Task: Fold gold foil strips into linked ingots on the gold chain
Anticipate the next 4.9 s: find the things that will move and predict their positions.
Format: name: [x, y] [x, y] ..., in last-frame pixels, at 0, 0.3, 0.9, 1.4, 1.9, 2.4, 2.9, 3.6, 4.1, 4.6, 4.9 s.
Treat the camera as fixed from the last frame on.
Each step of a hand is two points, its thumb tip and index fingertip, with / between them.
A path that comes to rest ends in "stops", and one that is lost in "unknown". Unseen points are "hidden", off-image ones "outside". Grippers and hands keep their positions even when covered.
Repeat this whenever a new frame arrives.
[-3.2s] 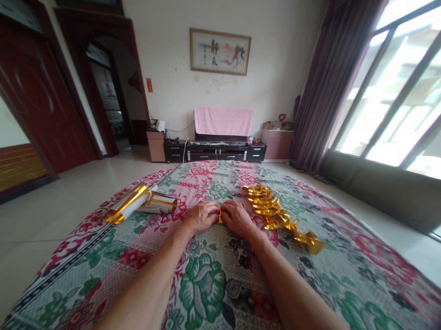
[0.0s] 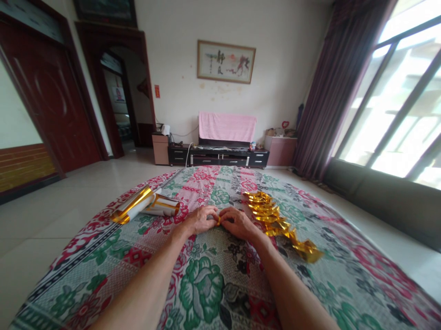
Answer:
left hand: [215, 222]/[218, 223] [214, 222]/[216, 223] [206, 221]/[216, 220] [207, 219]/[213, 217] [206, 218]/[214, 217] [209, 218]/[215, 221] [214, 221]/[221, 224] [218, 219]/[221, 223] stops

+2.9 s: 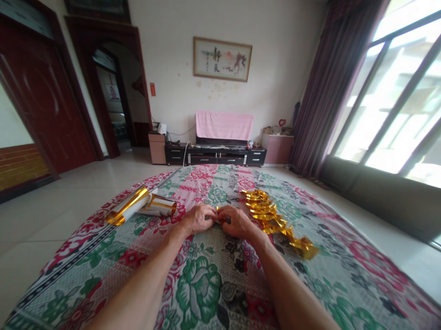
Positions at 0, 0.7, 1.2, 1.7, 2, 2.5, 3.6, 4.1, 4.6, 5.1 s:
left hand: [212, 220]/[218, 222] [216, 218]/[219, 222] [216, 218]/[218, 219] [217, 217]/[218, 218] [217, 218]/[217, 218] [216, 218]/[215, 217] [216, 218]/[216, 220] [215, 219]/[216, 219] [211, 216]/[213, 217] [206, 215]/[214, 207]

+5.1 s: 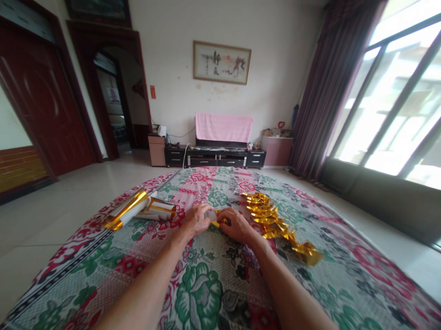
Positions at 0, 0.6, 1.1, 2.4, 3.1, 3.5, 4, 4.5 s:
left hand: [206, 219]/[215, 211] [206, 219]/[218, 213] [207, 212]/[205, 213] [206, 211]/[206, 214] [204, 211]/[207, 204] [205, 212]/[209, 209] [210, 214]/[214, 214] [209, 214]/[213, 214]
right hand: [223, 225]/[218, 223] [222, 226]/[218, 224] [220, 217]/[216, 219] stops

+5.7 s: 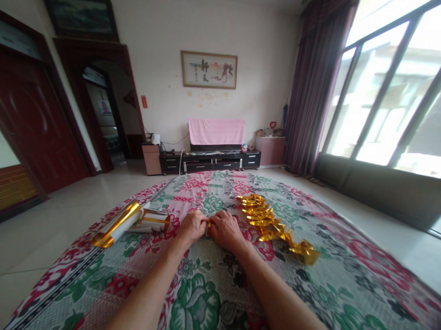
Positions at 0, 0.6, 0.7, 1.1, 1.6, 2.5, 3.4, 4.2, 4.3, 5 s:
left hand: [204, 222]/[208, 225] [204, 222]/[208, 226] [204, 222]/[208, 227] [200, 225]/[209, 225] [200, 225]/[209, 226] [198, 220]/[204, 219] [201, 223]/[206, 222] [192, 224]/[205, 220] [193, 225]/[207, 221] [194, 230]/[205, 217]

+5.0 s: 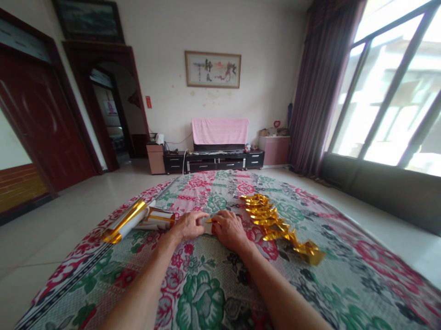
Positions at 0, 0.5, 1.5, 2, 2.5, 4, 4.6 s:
left hand: [198, 228]/[209, 216] [203, 225]/[207, 214] [208, 224]/[212, 220] [205, 227]/[212, 227] stops
right hand: [216, 222]/[212, 221] [216, 222]/[213, 221] [215, 223]/[213, 226] [216, 225]/[215, 229] [213, 236]/[209, 233] [214, 225]/[214, 231] [215, 225]/[214, 230]

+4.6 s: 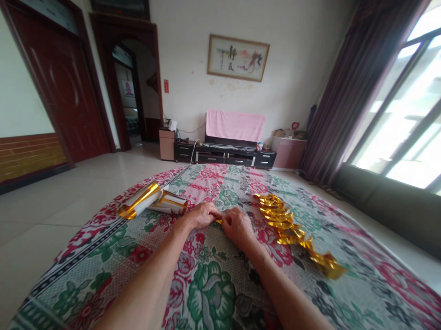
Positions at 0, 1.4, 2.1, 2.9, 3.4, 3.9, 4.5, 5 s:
right hand: [227, 219]/[226, 224] [227, 222]/[224, 225] [227, 222]/[221, 224] [225, 220]/[221, 223] [225, 220]/[221, 223] [226, 221]/[222, 223] [228, 222]/[223, 224] [236, 215]/[231, 211]

